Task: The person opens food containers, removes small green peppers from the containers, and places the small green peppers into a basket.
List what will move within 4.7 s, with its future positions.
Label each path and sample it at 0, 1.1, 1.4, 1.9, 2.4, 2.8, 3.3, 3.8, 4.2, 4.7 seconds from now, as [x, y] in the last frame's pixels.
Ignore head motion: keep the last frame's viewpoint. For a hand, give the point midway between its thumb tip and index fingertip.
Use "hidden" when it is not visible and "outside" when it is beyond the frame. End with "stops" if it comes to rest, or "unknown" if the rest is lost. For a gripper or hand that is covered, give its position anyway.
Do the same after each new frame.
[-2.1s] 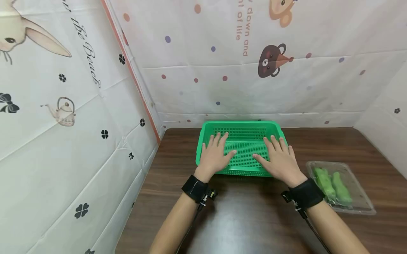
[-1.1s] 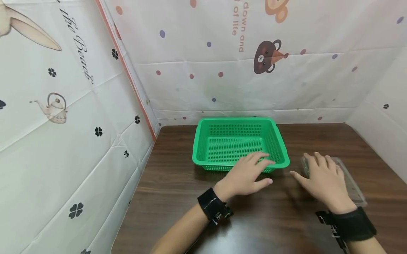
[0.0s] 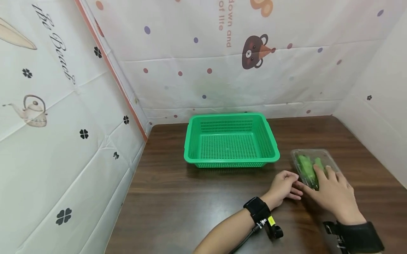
right hand: [312, 175] [311, 176] [313, 175] [311, 174] [313, 171] [312, 171] [316, 166] [330, 160] [335, 159] [336, 159]

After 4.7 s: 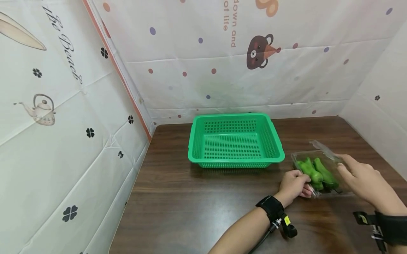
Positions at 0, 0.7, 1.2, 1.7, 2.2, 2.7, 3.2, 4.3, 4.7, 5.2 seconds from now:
clear plastic clamshell container: [326, 169] [328, 169] [330, 169] [330, 168] [332, 168] [333, 169] [333, 168] [337, 169] stops
right hand: [343, 161] [346, 160] [352, 159] [355, 157] [358, 158] [358, 158] [361, 157] [363, 158] [366, 157] [368, 158]

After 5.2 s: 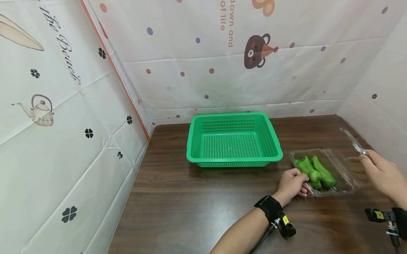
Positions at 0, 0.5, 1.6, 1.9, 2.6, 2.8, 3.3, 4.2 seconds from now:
right hand: [364, 156] [365, 155] [369, 147] [370, 147] [375, 149] [376, 149] [377, 150] [381, 150]

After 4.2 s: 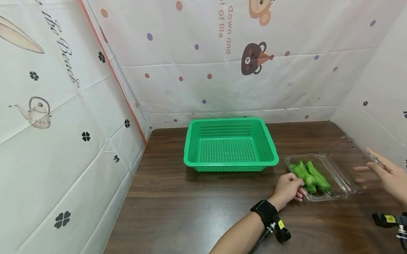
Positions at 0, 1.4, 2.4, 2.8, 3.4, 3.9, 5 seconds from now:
right hand: [372, 154] [378, 157] [378, 163] [380, 166] [382, 169] [383, 174] [373, 184]

